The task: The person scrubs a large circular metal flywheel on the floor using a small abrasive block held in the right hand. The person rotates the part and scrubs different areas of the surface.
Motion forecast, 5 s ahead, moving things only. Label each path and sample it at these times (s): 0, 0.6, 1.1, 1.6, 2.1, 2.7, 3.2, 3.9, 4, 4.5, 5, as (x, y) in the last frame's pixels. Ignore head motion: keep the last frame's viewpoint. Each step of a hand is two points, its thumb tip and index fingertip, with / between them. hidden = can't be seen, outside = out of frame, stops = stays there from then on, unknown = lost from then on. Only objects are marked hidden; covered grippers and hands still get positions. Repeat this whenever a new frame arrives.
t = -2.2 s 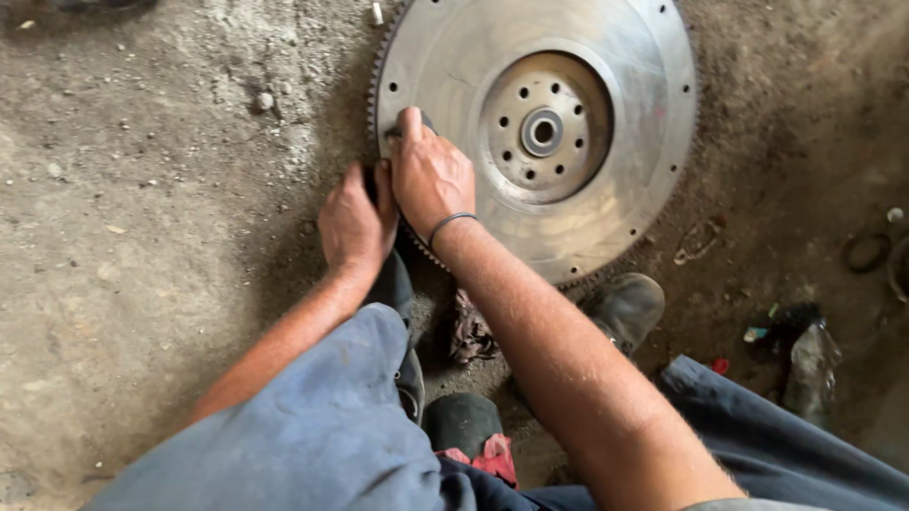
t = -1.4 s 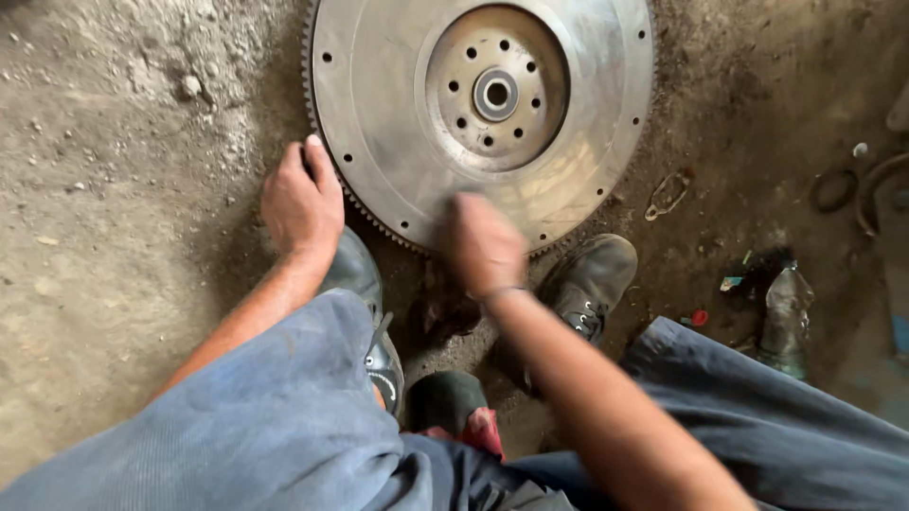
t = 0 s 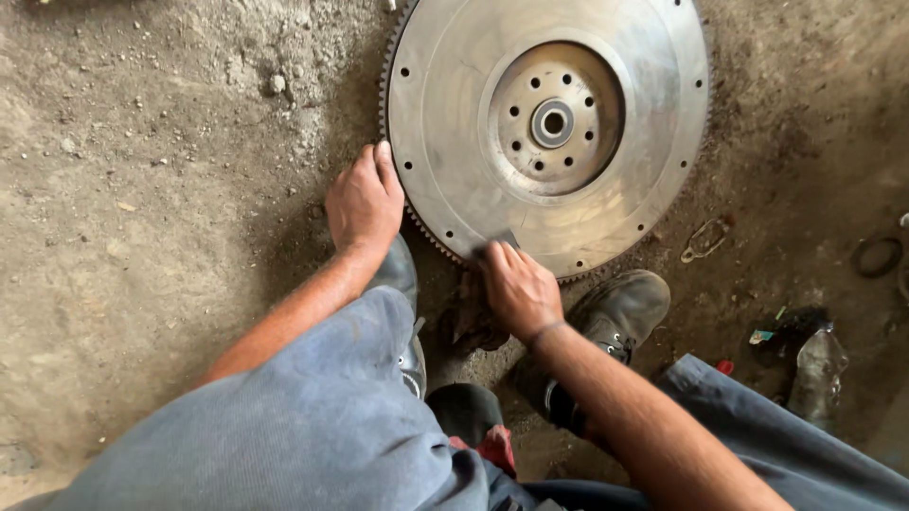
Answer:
small dark gray abrasive pad: (498, 244) (465, 235) (445, 206) (406, 129) (385, 88) (402, 58) (379, 66) (418, 196) (416, 179) (586, 258) (610, 246)
left hand: (386, 145)/(383, 165) (377, 144)/(376, 163) (370, 139)/(377, 164) (371, 144)/(374, 164) (369, 142)/(380, 159) (373, 139)/(377, 173) (364, 139)/(369, 151) (366, 133)/(368, 154) (369, 140)/(367, 159) (453, 204)/(431, 210) (461, 220)/(429, 212)
right hand: (485, 265)/(492, 259) (448, 254)/(457, 247) (428, 226)/(436, 210) (394, 150)/(404, 137) (373, 112)/(386, 99) (391, 83)/(404, 70) (372, 78)/(385, 62) (409, 212)/(419, 204) (402, 199)/(405, 190) (564, 259)/(581, 253) (582, 241)/(596, 240)

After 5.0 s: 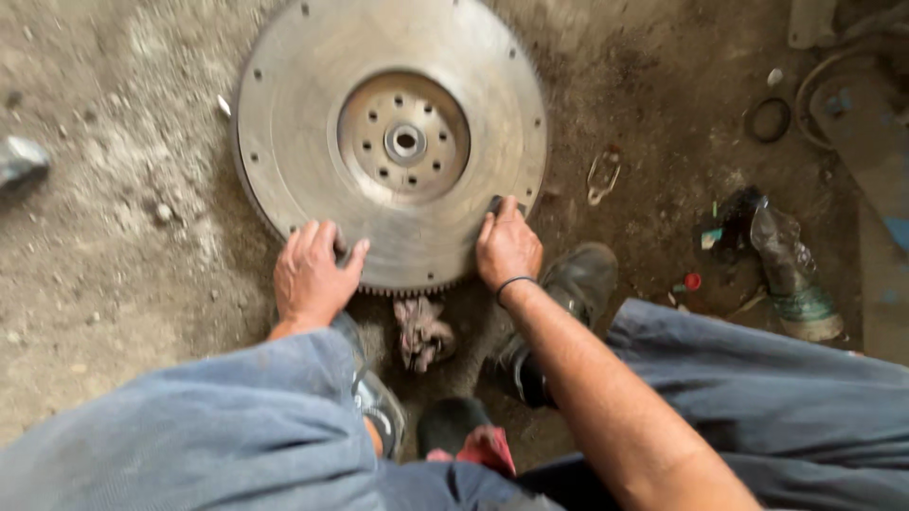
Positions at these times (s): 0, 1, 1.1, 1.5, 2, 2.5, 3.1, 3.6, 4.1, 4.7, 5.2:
small dark gray abrasive pad: (504, 207) (525, 194) (525, 194) (565, 176) (577, 138) (566, 137) (572, 130) (552, 143) (546, 170) (548, 143) (524, 190)
left hand: (367, 244)/(335, 250) (219, 122)/(173, 83) (254, 88)/(210, 34) (512, 212)/(514, 189) (497, 213)/(508, 175) (497, 203)/(505, 164) (495, 204)/(501, 167) (491, 202)/(496, 165) (490, 202)/(496, 166) (489, 205)/(496, 169) (445, 172)/(430, 169)
right hand: (488, 217)/(502, 211) (639, 149)/(661, 133) (625, 172)/(637, 153) (532, 239)/(542, 190) (530, 200)/(555, 149) (525, 204)/(543, 154) (533, 199)/(549, 145) (520, 215)/(534, 162) (516, 241)/(528, 188) (515, 208)/(532, 156) (502, 259)/(505, 198)

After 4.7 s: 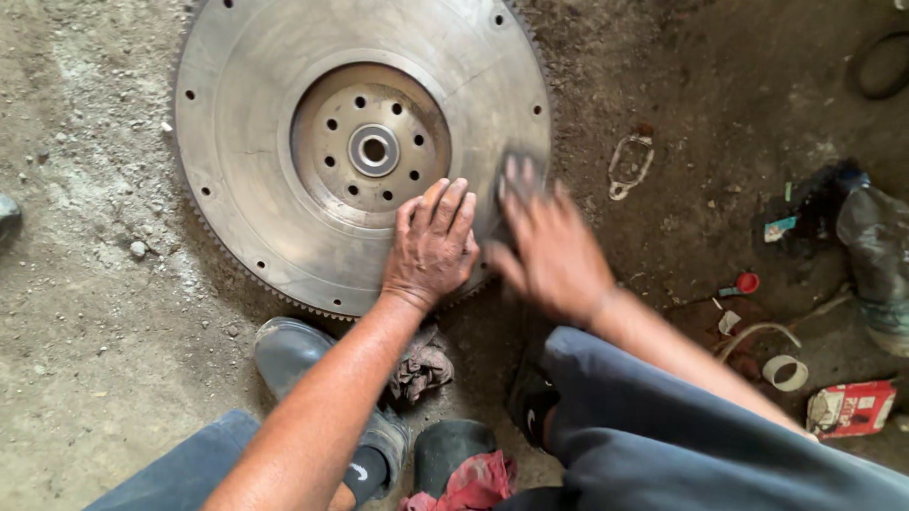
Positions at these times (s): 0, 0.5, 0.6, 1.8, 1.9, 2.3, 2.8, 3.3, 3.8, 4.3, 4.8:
small dark gray abrasive pad: (521, 170) (489, 238) (504, 110) (438, 98) (451, 125) (456, 74) (472, 92) (467, 177) (413, 233) (493, 225) (502, 230)
left hand: (467, 236)/(469, 195) (409, 206)/(392, 205) (409, 210)/(391, 212) (412, 207)/(389, 203) (410, 210)/(387, 208) (411, 209)/(389, 204) (412, 210)/(393, 212) (304, 182)/(288, 194) (312, 183)/(290, 194) (311, 185)/(289, 196) (431, 200)/(413, 207)
right hand: (487, 250)/(511, 178) (471, 313)/(472, 242) (477, 198)/(490, 124) (423, 189)/(432, 119) (428, 208)/(442, 139) (428, 162)/(446, 91) (442, 175)/(455, 102) (449, 239)/(449, 188) (413, 298)/(409, 248) (459, 294)/(482, 223) (458, 303)/(487, 226)

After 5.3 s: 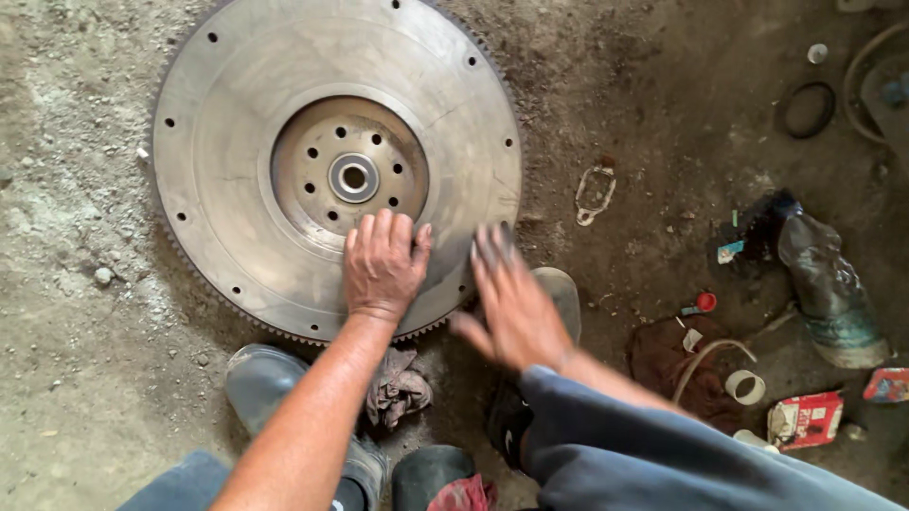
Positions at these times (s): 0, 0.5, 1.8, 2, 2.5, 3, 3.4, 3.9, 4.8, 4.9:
small dark gray abrasive pad: (493, 244) (499, 222) (512, 177) (505, 140) (503, 104) (500, 110) (501, 211) (462, 262) (494, 185) (475, 251)
right hand: (450, 318)/(481, 243) (457, 284)/(492, 213) (464, 240)/(502, 167) (465, 208)/(497, 138) (466, 174)/(495, 103) (470, 178)/(495, 107) (471, 275)/(492, 206) (448, 315)/(451, 249) (467, 236)/(483, 170) (455, 311)/(465, 246)

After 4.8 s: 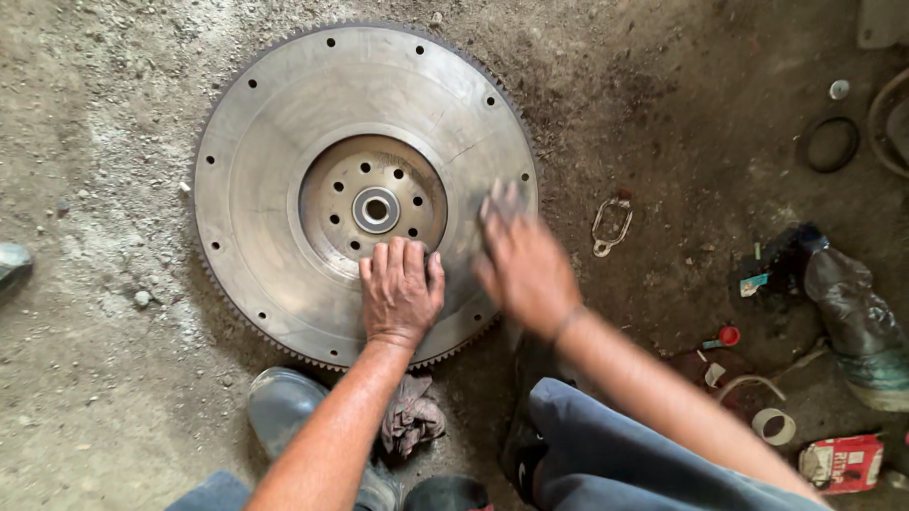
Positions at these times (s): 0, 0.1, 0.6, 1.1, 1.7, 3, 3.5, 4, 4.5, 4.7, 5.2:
large round metal flywheel: (369, 202) (369, 202) (369, 202) (369, 202) (369, 202) (369, 202) (369, 202) (369, 202) (369, 202) (369, 202) (388, 218)
small dark gray abrasive pad: (501, 212) (484, 273) (520, 234) (531, 191) (537, 192) (500, 230) (467, 239) (467, 222) (480, 168) (496, 182) (532, 222)
left hand: (437, 256)/(420, 254) (435, 256)/(419, 256) (444, 261)/(430, 262) (447, 266)/(435, 266) (447, 267)/(435, 263) (450, 267)/(438, 266) (447, 270)/(437, 270) (448, 272)/(435, 268) (455, 270)/(443, 267) (464, 269)/(451, 263) (468, 246)/(446, 230)
right hand: (476, 260)/(491, 197) (464, 333)/(473, 270) (477, 286)/(494, 226) (480, 245)/(503, 182) (482, 253)/(506, 192) (475, 300)/(481, 231) (466, 299)/(457, 242) (463, 280)/(461, 222) (475, 215)/(471, 171) (518, 195)/(507, 162) (543, 146)/(535, 112)

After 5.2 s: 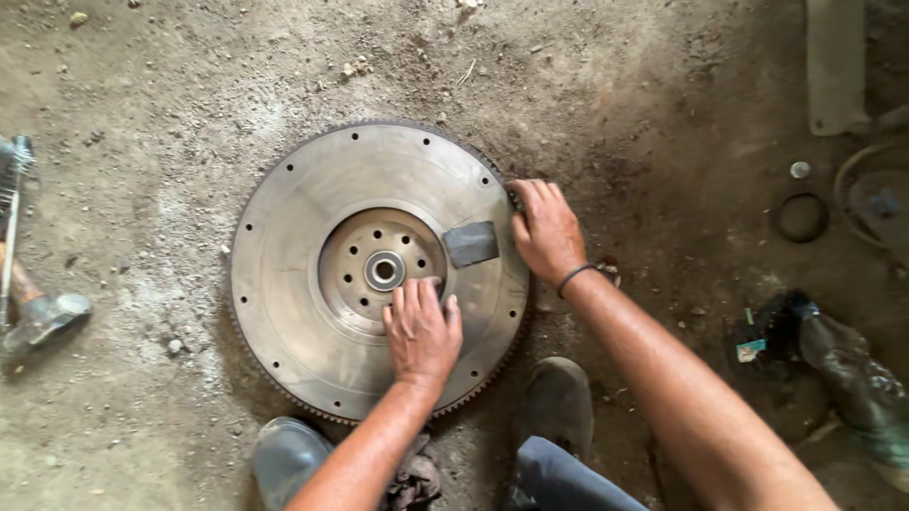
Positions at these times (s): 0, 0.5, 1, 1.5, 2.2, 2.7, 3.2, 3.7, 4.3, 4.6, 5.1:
small dark gray abrasive pad: (470, 244) (470, 244) (470, 244) (470, 244) (456, 236) (456, 228) (470, 243) (467, 289) (474, 256) (474, 276) (458, 172)
left hand: (452, 300)/(434, 285) (450, 294)/(441, 296) (445, 308)/(431, 305) (435, 307)/(422, 321) (442, 322)/(431, 326) (445, 335)/(432, 329) (442, 333)/(432, 329) (446, 334)/(433, 325) (446, 333)/(432, 326) (445, 330)/(429, 328) (441, 332)/(427, 331)
right hand: (520, 216)/(512, 188) (515, 216)/(508, 198) (533, 253)/(531, 236) (537, 319)/(545, 302) (479, 275)/(488, 228) (485, 259)/(489, 214) (507, 271)/(508, 225) (515, 321)/(511, 275) (508, 286)/(512, 238) (506, 322)/(521, 263) (473, 232)/(486, 174)

